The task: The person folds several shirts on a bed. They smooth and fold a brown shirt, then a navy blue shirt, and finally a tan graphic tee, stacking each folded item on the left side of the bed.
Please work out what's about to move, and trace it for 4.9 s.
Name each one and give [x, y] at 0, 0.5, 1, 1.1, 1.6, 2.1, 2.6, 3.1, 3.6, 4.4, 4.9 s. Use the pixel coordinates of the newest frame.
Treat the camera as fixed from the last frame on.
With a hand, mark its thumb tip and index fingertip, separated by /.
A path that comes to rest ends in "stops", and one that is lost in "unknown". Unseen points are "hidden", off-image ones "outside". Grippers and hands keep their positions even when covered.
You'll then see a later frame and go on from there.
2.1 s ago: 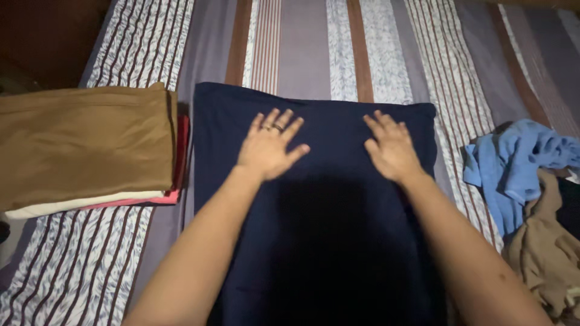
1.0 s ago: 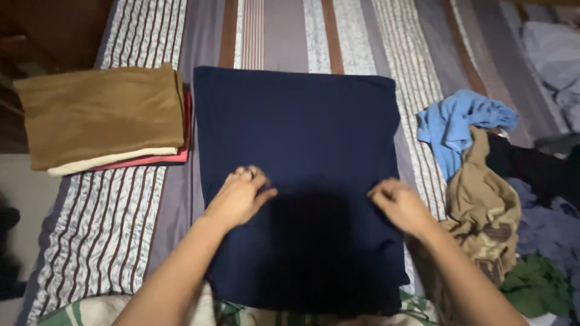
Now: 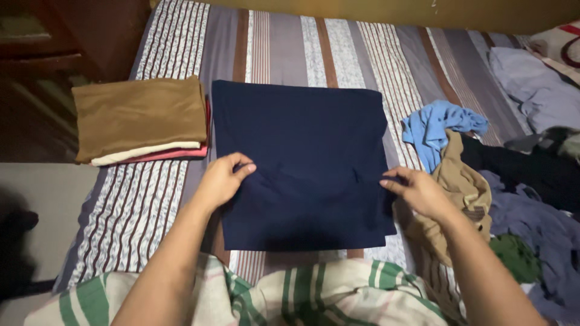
navy blue shirt: [304, 168] [304, 158] [306, 161] [306, 162] [310, 160] [299, 155] [310, 138] [304, 137] [303, 136] [310, 182] [305, 183]
left hand: [253, 167]/[248, 164] [256, 109]/[251, 109] [259, 87]/[255, 89] [259, 86]/[254, 88] [260, 79]/[253, 79] [265, 138]/[248, 129] [241, 179]/[227, 177] [242, 176]/[224, 170] [231, 172]/[221, 175] [228, 229]/[208, 215] [357, 238]/[343, 237]
right hand: [384, 185]/[386, 181] [370, 119]/[375, 121] [364, 101]/[370, 104] [361, 98]/[367, 99] [356, 87]/[359, 83] [385, 154]/[389, 153] [370, 181]/[380, 180] [379, 168]/[379, 170] [382, 178]/[386, 180] [405, 251]/[412, 239] [421, 215]/[407, 213]

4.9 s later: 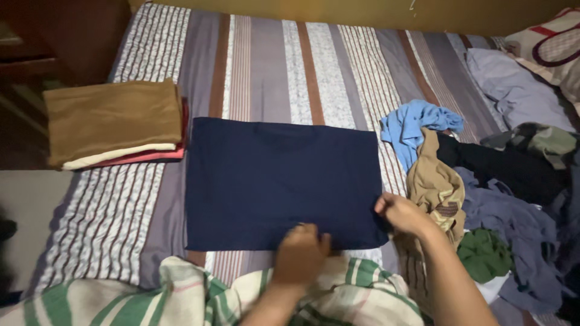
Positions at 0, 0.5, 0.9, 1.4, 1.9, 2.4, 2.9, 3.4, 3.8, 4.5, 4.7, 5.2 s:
navy blue shirt: [285, 185] [286, 193] [288, 194] [289, 193] [274, 186] [244, 183] [237, 183] [234, 187] [230, 186] [232, 186] [225, 186] [233, 187]
left hand: [327, 237]/[314, 236] [398, 251]/[380, 245] [390, 254]/[380, 253] [379, 254]/[372, 254] [344, 244]/[338, 243] [271, 238]/[267, 237] [219, 226]/[223, 240] [210, 233]/[208, 246] [206, 229]/[197, 236] [198, 228]/[195, 241] [197, 227]/[186, 232] [191, 233]/[190, 239]
right hand: [393, 213]/[380, 211] [367, 149]/[383, 135] [350, 131]/[372, 124] [339, 141]/[354, 137] [334, 125]/[344, 122] [274, 112]/[272, 112] [237, 116]/[241, 115] [217, 115]/[223, 114] [210, 118]/[203, 105] [198, 141]/[193, 138] [199, 126]/[197, 115] [188, 112]/[198, 106]

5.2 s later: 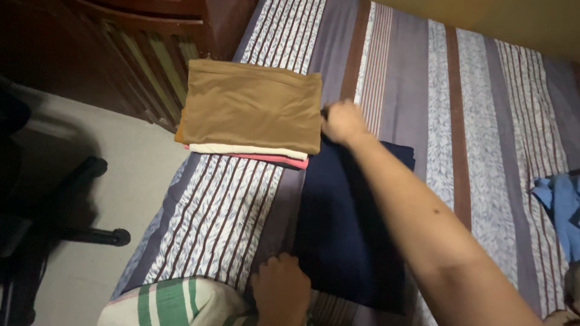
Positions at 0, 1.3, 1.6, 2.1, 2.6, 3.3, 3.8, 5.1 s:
navy blue shirt: [349, 222] [362, 258] [364, 262] [374, 268] [374, 269] [402, 249] [405, 243] [416, 232]
left hand: [294, 260]/[289, 265] [326, 317]/[311, 299] [404, 225]/[391, 220] [427, 172]/[415, 167] [442, 186]/[413, 175] [515, 217]/[497, 178] [397, 264]/[371, 230] [366, 279]/[376, 254]
right hand: [318, 119]/[328, 114] outside [416, 322]/[430, 314] outside outside [455, 325]/[460, 315] [454, 319]/[464, 298] [449, 323]/[436, 281]

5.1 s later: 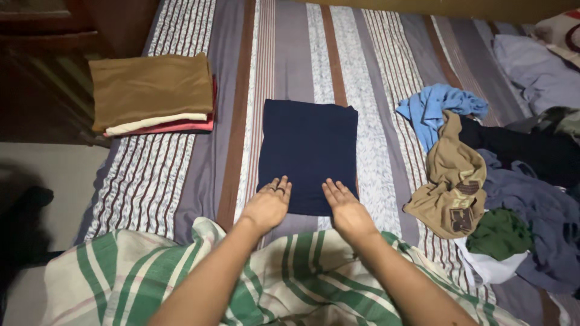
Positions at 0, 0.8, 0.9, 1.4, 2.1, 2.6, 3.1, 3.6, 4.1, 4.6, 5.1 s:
navy blue shirt: [308, 156] [309, 199] [309, 197] [315, 184] [311, 187] [311, 185] [311, 185] [311, 185] [308, 183] stops
left hand: [281, 201]/[286, 182] [275, 243]/[279, 234] [277, 227]/[280, 216] [275, 162]/[267, 162] [271, 155]/[265, 166] [317, 182]/[315, 166] [307, 178]/[291, 154] [305, 176]/[290, 152] [283, 164]/[253, 151] [283, 178]/[263, 180] [279, 174]/[278, 181]
right hand: [341, 210]/[326, 184] [353, 265]/[345, 245] [356, 247]/[352, 231] [358, 167]/[353, 168] [352, 156]/[359, 167] [325, 174]/[329, 157] [329, 175]/[336, 157] [342, 172]/[351, 156] [341, 170]/[361, 155] [342, 176]/[359, 186] [347, 179]/[344, 186]

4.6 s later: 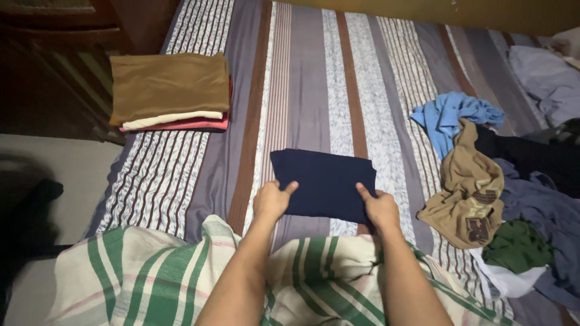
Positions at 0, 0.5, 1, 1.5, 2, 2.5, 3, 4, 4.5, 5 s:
navy blue shirt: [324, 185] [324, 185] [324, 185] [322, 199] [323, 196] [290, 157] [219, 99] [170, 91] [175, 93] [175, 93]
left hand: [296, 183]/[275, 184] [293, 178]/[291, 185] [291, 179]/[283, 193] [287, 187]/[287, 188] [284, 174]/[270, 173] [242, 134]/[235, 129] [153, 78]/[160, 74] [109, 78]/[85, 53] [159, 81]/[130, 59] [142, 100]/[110, 89]
right hand: [357, 183]/[373, 194] [362, 186]/[358, 193] [363, 185]/[367, 201] [364, 193]/[361, 198] [363, 184]/[365, 191] [334, 141]/[335, 143] [264, 79]/[270, 84] [208, 72]/[217, 57] [181, 82]/[191, 62] [200, 100]/[215, 83]

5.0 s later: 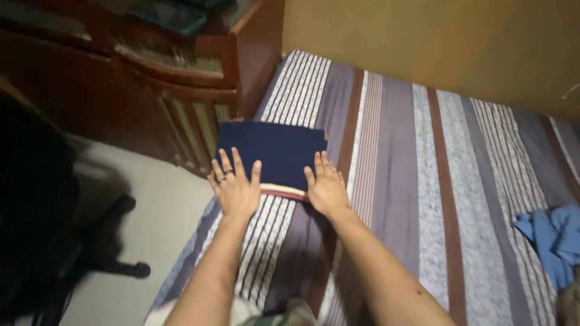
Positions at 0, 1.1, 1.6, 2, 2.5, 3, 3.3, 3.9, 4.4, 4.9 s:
tan graphic tee: [571, 308] [571, 308] [571, 308] [571, 308] [576, 314] [534, 302] [519, 306] [468, 291] [451, 284] [437, 312]
left hand: [257, 164]/[232, 148] [386, 312]/[361, 272] outside/[432, 317] outside outside outside outside [553, 325]/[550, 306] outside/[458, 294] outside
right hand: [306, 170]/[320, 154] [386, 313]/[394, 287] outside outside outside outside outside outside outside outside

